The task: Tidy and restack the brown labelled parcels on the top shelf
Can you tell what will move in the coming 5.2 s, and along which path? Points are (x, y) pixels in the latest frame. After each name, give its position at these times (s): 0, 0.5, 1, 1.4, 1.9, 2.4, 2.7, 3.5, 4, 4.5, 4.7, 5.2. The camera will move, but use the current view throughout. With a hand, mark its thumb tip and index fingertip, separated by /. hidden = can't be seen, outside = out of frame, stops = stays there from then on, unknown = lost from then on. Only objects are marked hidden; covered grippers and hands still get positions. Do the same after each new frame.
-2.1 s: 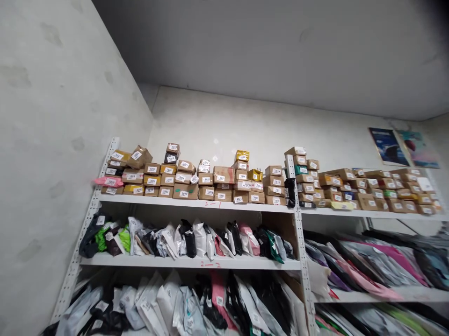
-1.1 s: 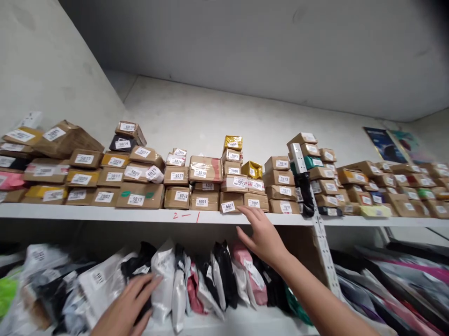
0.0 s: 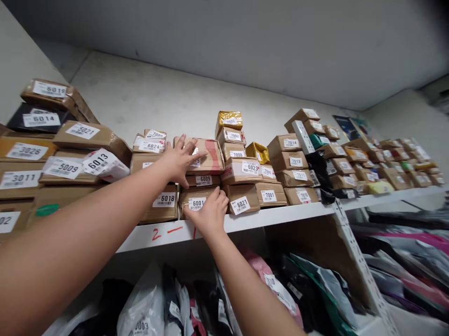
brown cardboard box labelled 6001: (196, 203) (192, 201) (193, 199) (200, 195) (213, 190) (209, 296) (199, 285) stops
flat brown box labelled 6009: (203, 180) (203, 180) (203, 180) (203, 180) (203, 180) (203, 180) (203, 180) (193, 205) (198, 216) (187, 217) (187, 226) (272, 223)
brown box with red stripe labelled 6015: (201, 156) (199, 157) (200, 155) (199, 155) (195, 151) (200, 159) (200, 159) (199, 164) (202, 166) (202, 170) stops
left hand: (186, 188)/(205, 152) (184, 175)/(197, 156) (183, 173)/(194, 158) (186, 171)/(195, 156) (184, 173)/(197, 157) (181, 175)/(196, 161) (184, 175)/(195, 160) (193, 178)/(193, 147) (201, 178)/(202, 145) (203, 184)/(203, 150) (201, 189)/(203, 156) (197, 189)/(203, 158)
right hand: (186, 206)/(218, 188) (179, 205)/(217, 179) (179, 208)/(213, 181) (179, 205)/(224, 169) (193, 194)/(254, 143) (244, 295)/(259, 261) (184, 321)/(220, 270) (208, 208)/(202, 205) (215, 213)/(205, 209) (198, 213)/(191, 211) (199, 221)/(188, 220) (287, 231)/(298, 208)

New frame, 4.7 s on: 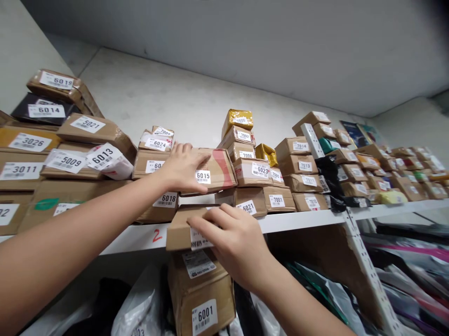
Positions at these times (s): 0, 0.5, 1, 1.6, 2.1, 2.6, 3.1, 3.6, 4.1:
flat brown box labelled 6009: (193, 231) (294, 234) (257, 236) (251, 244) (312, 200) (364, 162) (378, 192) (305, 299) (276, 267)
brown box with red stripe labelled 6015: (208, 172) (208, 171) (207, 173) (209, 184) (207, 190) (208, 190) (211, 187) (205, 196) hidden
left hand: (207, 191)/(209, 156) (202, 189)/(209, 158) (201, 191)/(210, 159) (200, 207)/(215, 172) (203, 220)/(216, 181) (201, 219)/(224, 175) (204, 212)/(223, 170) (221, 174)/(208, 157) unknown
right hand: (206, 225)/(194, 224) (305, 243)/(325, 219) (292, 239)/(272, 231) (278, 251)/(263, 245) unknown

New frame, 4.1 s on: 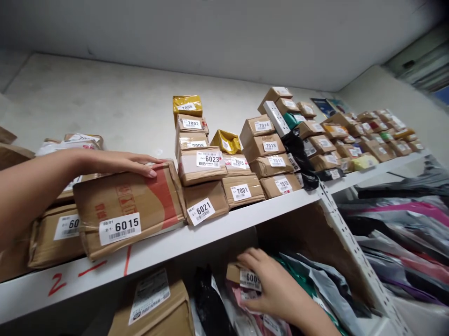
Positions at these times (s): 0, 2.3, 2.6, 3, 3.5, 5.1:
flat brown box labelled 6009: (246, 274) (212, 267) (227, 284) (268, 267) (184, 93) (131, 173)
right hand: (247, 294)/(236, 260) (192, 205)/(190, 195) (227, 260)/(233, 264) (300, 279)/(284, 257) (204, 135)/(206, 126) (127, 173)/(149, 156)

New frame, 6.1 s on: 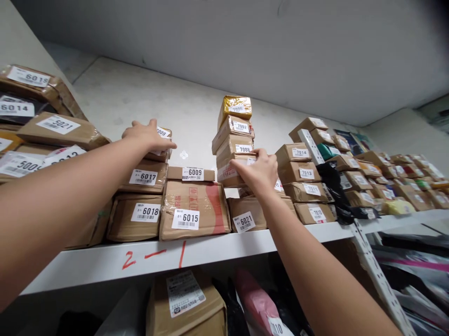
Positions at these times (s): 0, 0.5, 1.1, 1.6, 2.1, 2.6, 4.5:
taped brown box labelled 6023: (237, 171) (228, 159) (209, 153) (236, 153) (241, 165) (241, 182) (242, 183)
stack of gold and brown parcels 7006, 7002, 7008: (235, 127) (224, 121) (209, 111) (225, 107) (213, 122) (196, 130) (192, 132)
left hand: (182, 146)/(152, 122) (177, 144)/(155, 119) (211, 115)/(184, 97) unknown
right hand: (233, 161)/(251, 152) (221, 147)/(241, 140) (201, 143)/(222, 134) (218, 145)/(239, 133) (231, 156)/(250, 149) (230, 175)/(249, 166) (189, 155)/(210, 150)

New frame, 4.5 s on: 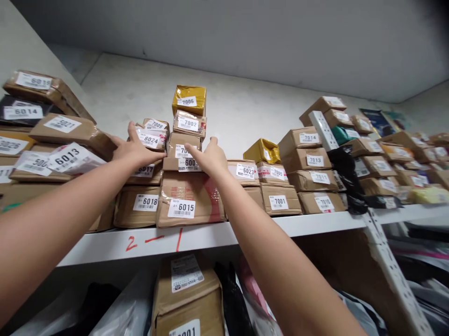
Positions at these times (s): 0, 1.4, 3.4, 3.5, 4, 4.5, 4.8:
stack of yellow and brown parcels 7007, 7005: (267, 162) (267, 162) (267, 163) (269, 162) (267, 160) (261, 138) (235, 139)
left hand: (174, 153)/(127, 121) (114, 204)/(127, 193) (214, 198)/(203, 197) (239, 183)/(225, 185) (250, 186)/(240, 158) (253, 214)/(260, 196) (250, 222)/(252, 214)
right hand: (185, 147)/(208, 141) (152, 188)/(154, 181) (260, 185)/(284, 173) (261, 187)/(286, 174) (254, 169)/(282, 150) (249, 143)/(273, 122) (223, 145)/(244, 127)

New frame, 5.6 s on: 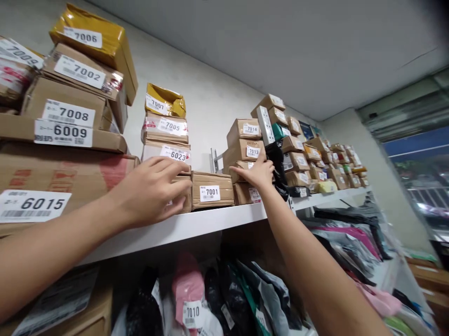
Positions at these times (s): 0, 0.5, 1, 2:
stack of brown boxes 7014, 7013, 7011: (246, 150) (243, 148) (215, 136) (210, 137)
left hand: (183, 192)/(187, 187) (193, 193)/(196, 186) (192, 197)/(195, 190) (220, 164)/(216, 146)
right hand: (231, 168)/(267, 151) (236, 158)/(264, 145) (206, 143)/(234, 131) (240, 178)/(249, 172)

